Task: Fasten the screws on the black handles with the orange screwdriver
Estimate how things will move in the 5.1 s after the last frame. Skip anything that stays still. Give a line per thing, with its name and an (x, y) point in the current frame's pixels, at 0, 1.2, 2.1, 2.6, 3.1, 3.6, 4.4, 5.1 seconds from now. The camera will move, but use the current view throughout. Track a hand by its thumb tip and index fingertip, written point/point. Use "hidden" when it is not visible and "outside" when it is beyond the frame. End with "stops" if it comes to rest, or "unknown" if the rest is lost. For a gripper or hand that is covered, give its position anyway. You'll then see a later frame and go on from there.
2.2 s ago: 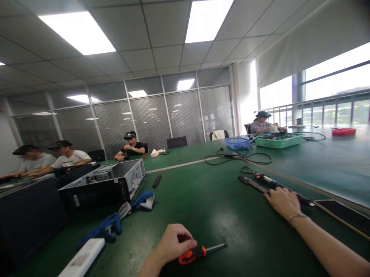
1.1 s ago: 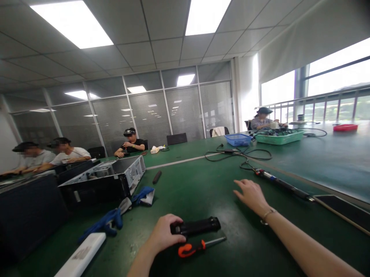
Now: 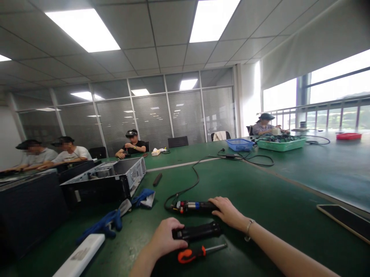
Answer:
black handle cover: (197, 232) (191, 212) stops
corded black electric screwdriver body: (202, 206) (199, 215) stops
left hand: (186, 248)/(186, 230) (176, 220)/(177, 205) (172, 217)/(176, 206) (173, 218)/(176, 208) (171, 216)/(177, 207) (172, 217)/(177, 209) (172, 218)/(177, 210) (174, 223)/(177, 210)
right hand: (214, 211)/(209, 202) (204, 218)/(199, 206) (204, 214)/(198, 204) stops

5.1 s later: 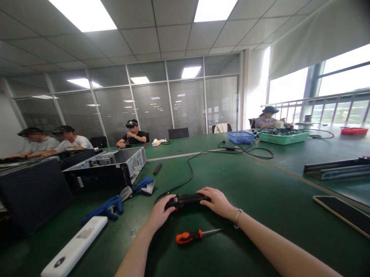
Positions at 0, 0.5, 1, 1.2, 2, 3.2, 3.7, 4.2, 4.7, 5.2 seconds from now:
orange and black screwdriver: (196, 235) (196, 235) (196, 235) (196, 235) (196, 235) (196, 235) (196, 235) (191, 238) (193, 198) (193, 198)
black handle cover: (189, 199) (190, 198) (192, 200) (193, 201) (193, 201) (193, 204) (192, 205) (191, 209) stops
corded black electric screwdriver body: (197, 202) (198, 201) (200, 203) (200, 204) (200, 203) (200, 206) (199, 207) (198, 210) stops
left hand: (173, 208)/(176, 197) (174, 205)/(176, 195) (179, 210)/(180, 198) (179, 210)/(180, 198) (179, 215)/(180, 200) (180, 215)/(180, 203) (180, 217)/(180, 205) (181, 223)/(180, 207) (183, 219)/(185, 203) (183, 219)/(185, 204)
right hand: (202, 202)/(197, 193) (201, 201)/(197, 194) (206, 202)/(202, 195) (207, 203)/(203, 196) (206, 202)/(202, 195) (207, 206)/(202, 199) (206, 206)/(203, 201) (188, 246)/(185, 240) (190, 202)/(194, 182) (191, 205)/(194, 186)

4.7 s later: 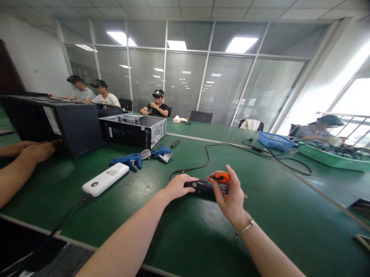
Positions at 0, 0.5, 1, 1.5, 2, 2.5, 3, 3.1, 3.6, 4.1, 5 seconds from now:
orange and black screwdriver: (216, 178) (213, 178) (205, 185) (206, 184) (203, 182) (201, 186) (204, 182) (205, 181) (206, 182) (220, 171) (220, 169)
black handle cover: (206, 186) (205, 187) (199, 188) (197, 185) (197, 184) (195, 184) (197, 185) (198, 185) (198, 186) (208, 189) (210, 189)
corded black electric screwdriver body: (212, 189) (210, 190) (212, 191) (229, 191) (228, 190) (229, 191) (229, 191) (229, 191) (229, 191) (215, 193) (217, 193)
right hand: (213, 181)/(225, 164) (211, 183)/(220, 168) (205, 189)/(204, 177) (209, 189)/(206, 175) (208, 190)/(206, 175) (206, 190)/(202, 177) (208, 187)/(204, 173) (209, 188)/(208, 172) (210, 188)/(211, 173) (222, 172)/(234, 159) (221, 170)/(232, 157)

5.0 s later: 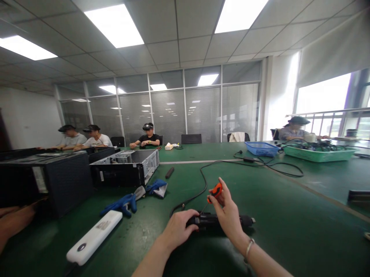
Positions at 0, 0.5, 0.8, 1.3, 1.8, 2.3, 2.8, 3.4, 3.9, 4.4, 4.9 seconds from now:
orange and black screwdriver: (213, 195) (201, 192) (203, 192) (205, 190) (203, 193) (204, 194) (204, 193) (205, 195) (205, 194) (203, 197) (188, 210)
left hand: (197, 229)/(200, 217) (197, 228)/(200, 217) (197, 229)/(200, 216) (197, 226)/(201, 214) (197, 226)/(201, 214) (196, 227)/(199, 210) (197, 227)/(199, 211) (197, 226)/(200, 213) (194, 227)/(196, 212) (194, 227)/(197, 216) (193, 225)/(194, 225)
right hand: (212, 196)/(219, 180) (200, 194)/(199, 176) (202, 193)/(202, 177) (205, 194)/(208, 177) (204, 196)/(205, 179) (202, 198)/(204, 182) (203, 197)/(206, 181) (204, 198)/(206, 180) (205, 197)/(206, 179) (203, 202)/(208, 184) (192, 215)/(185, 199)

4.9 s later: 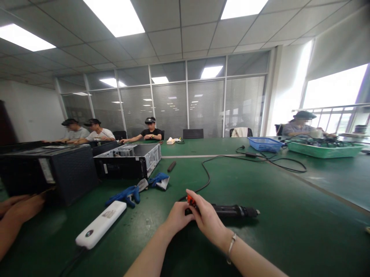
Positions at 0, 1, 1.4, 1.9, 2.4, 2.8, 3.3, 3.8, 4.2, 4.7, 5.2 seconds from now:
orange and black screwdriver: (190, 202) (193, 198) (192, 199) (192, 201) (191, 200) (191, 201) (191, 201) (190, 201) (190, 200) (196, 190) (210, 249)
black handle cover: (216, 209) (220, 210) (219, 209) (220, 209) (220, 209) (220, 210) (219, 209) (217, 209) (216, 209) (204, 211) (210, 210)
corded black electric screwdriver body: (221, 212) (225, 212) (224, 211) (224, 211) (224, 211) (224, 212) (224, 212) (223, 211) (223, 211) (229, 212) (219, 212)
left hand: (195, 216)/(196, 216) (196, 217)/(197, 215) (194, 216)/(196, 217) (194, 215)/(196, 217) (194, 216)/(196, 217) (194, 216)/(197, 216) (193, 215)/(196, 217) (193, 215)/(196, 217) (193, 215)/(196, 217) (197, 219)/(199, 213) (197, 220)/(199, 204)
right hand: (195, 207)/(188, 191) (196, 203)/(191, 187) (195, 204)/(188, 190) (193, 204)/(187, 191) (194, 204)/(187, 190) (194, 204)/(186, 191) (194, 205)/(186, 191) (194, 206)/(187, 190) (193, 206)/(186, 189) (196, 199)/(199, 179) (216, 252)/(202, 244)

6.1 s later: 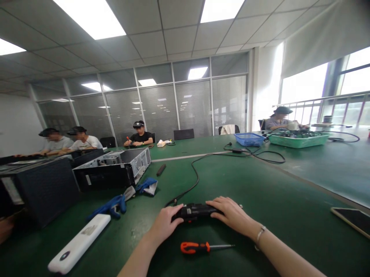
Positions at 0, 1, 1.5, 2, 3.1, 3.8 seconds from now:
black handle cover: (200, 209) (243, 188) (259, 181) hidden (263, 181) (263, 181)
corded black electric screwdriver body: (208, 211) (250, 192) (265, 185) hidden (269, 186) (269, 185)
left hand: (182, 220)/(185, 206) (180, 221)/(184, 213) (179, 221)/(183, 213) (178, 221)/(182, 215) stops

